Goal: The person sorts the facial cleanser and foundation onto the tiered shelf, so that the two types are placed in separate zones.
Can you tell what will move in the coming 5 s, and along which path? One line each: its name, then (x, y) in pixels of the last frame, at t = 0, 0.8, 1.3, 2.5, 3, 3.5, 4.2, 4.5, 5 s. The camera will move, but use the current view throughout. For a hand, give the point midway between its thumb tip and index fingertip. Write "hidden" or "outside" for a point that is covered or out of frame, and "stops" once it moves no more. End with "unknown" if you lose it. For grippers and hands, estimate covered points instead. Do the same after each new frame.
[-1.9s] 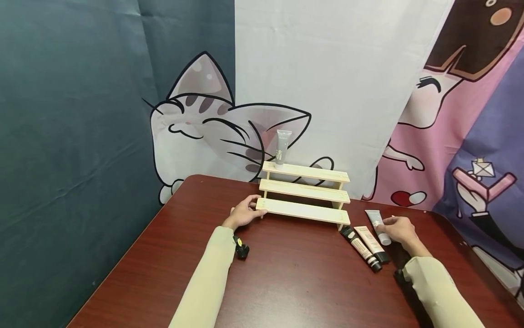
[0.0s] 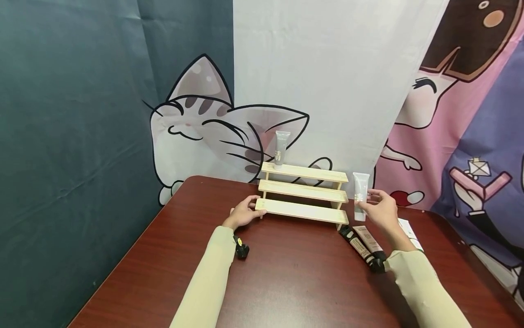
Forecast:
translucent gray cleanser tube: (360, 196) (350, 188) (345, 185) (331, 178) (325, 173) (321, 170) (312, 164) (310, 161) (307, 158)
right hand: (363, 197) (353, 189) (346, 187) (332, 180) (326, 177) (322, 174) (313, 166) (311, 163) (308, 159)

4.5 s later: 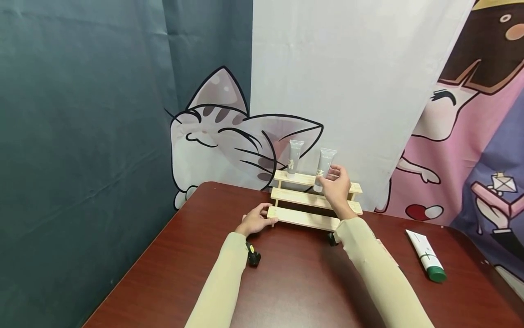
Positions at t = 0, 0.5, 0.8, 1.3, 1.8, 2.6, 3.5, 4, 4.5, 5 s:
translucent gray cleanser tube: (323, 169) (320, 166) (318, 163) (315, 162) stops
right hand: (325, 171) (322, 167) (319, 165) (316, 164) (313, 163) (313, 163) (314, 164) (314, 163) (323, 167) (330, 169)

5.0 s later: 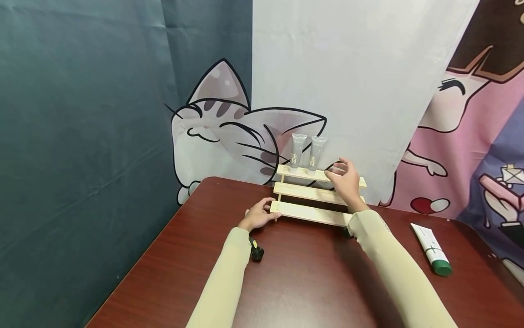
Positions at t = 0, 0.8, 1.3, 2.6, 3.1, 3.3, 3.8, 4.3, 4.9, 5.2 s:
right hand: (334, 164) (345, 170) (354, 177) (394, 201) (407, 210) (413, 213) (429, 226) (438, 237) (436, 246) (433, 246)

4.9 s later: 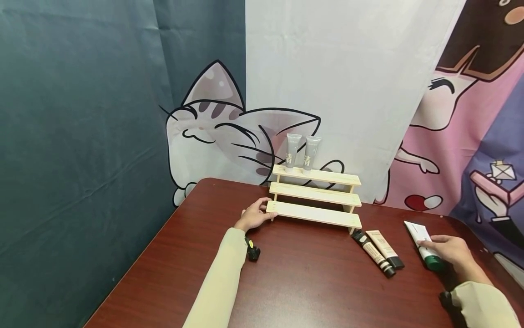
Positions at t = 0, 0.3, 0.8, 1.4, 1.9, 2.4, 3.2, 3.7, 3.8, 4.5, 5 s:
white tube with green cap: (424, 245) (423, 246) (423, 239) (418, 224) (412, 213) (402, 208) (387, 198) (380, 188) (378, 187) (367, 177) (359, 172)
right hand: (429, 242) (427, 242) (427, 234) (423, 224) (416, 213) (406, 208) (390, 197) (384, 189) (381, 188) (369, 179) (362, 173)

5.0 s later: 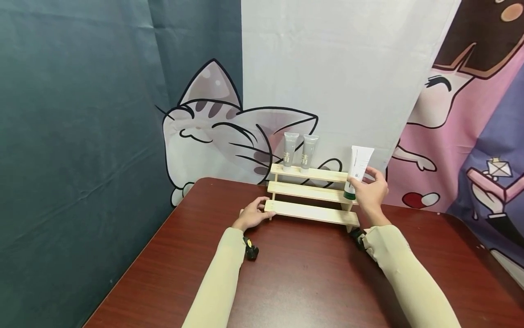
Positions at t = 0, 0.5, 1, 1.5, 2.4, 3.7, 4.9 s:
white tube with green cap: (356, 171) (348, 168) (341, 162) (339, 158) (334, 154) stops
right hand: (359, 172) (350, 168) (343, 163) (340, 158) (335, 155) (333, 160) (342, 174)

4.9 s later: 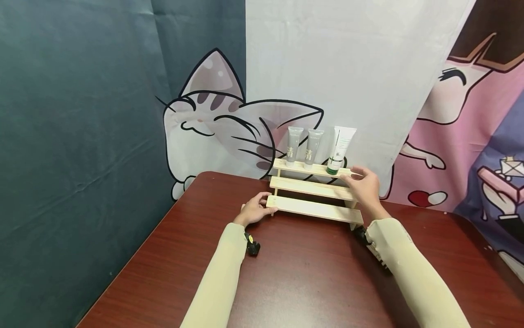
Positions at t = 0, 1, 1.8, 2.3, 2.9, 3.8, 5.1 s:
black foundation tube with beige label: (372, 250) (372, 250) (372, 250) (372, 250) (373, 249) (372, 246) (355, 215)
right hand: (347, 171) (371, 192) (377, 217) (372, 231) (366, 242) (368, 242) (355, 208)

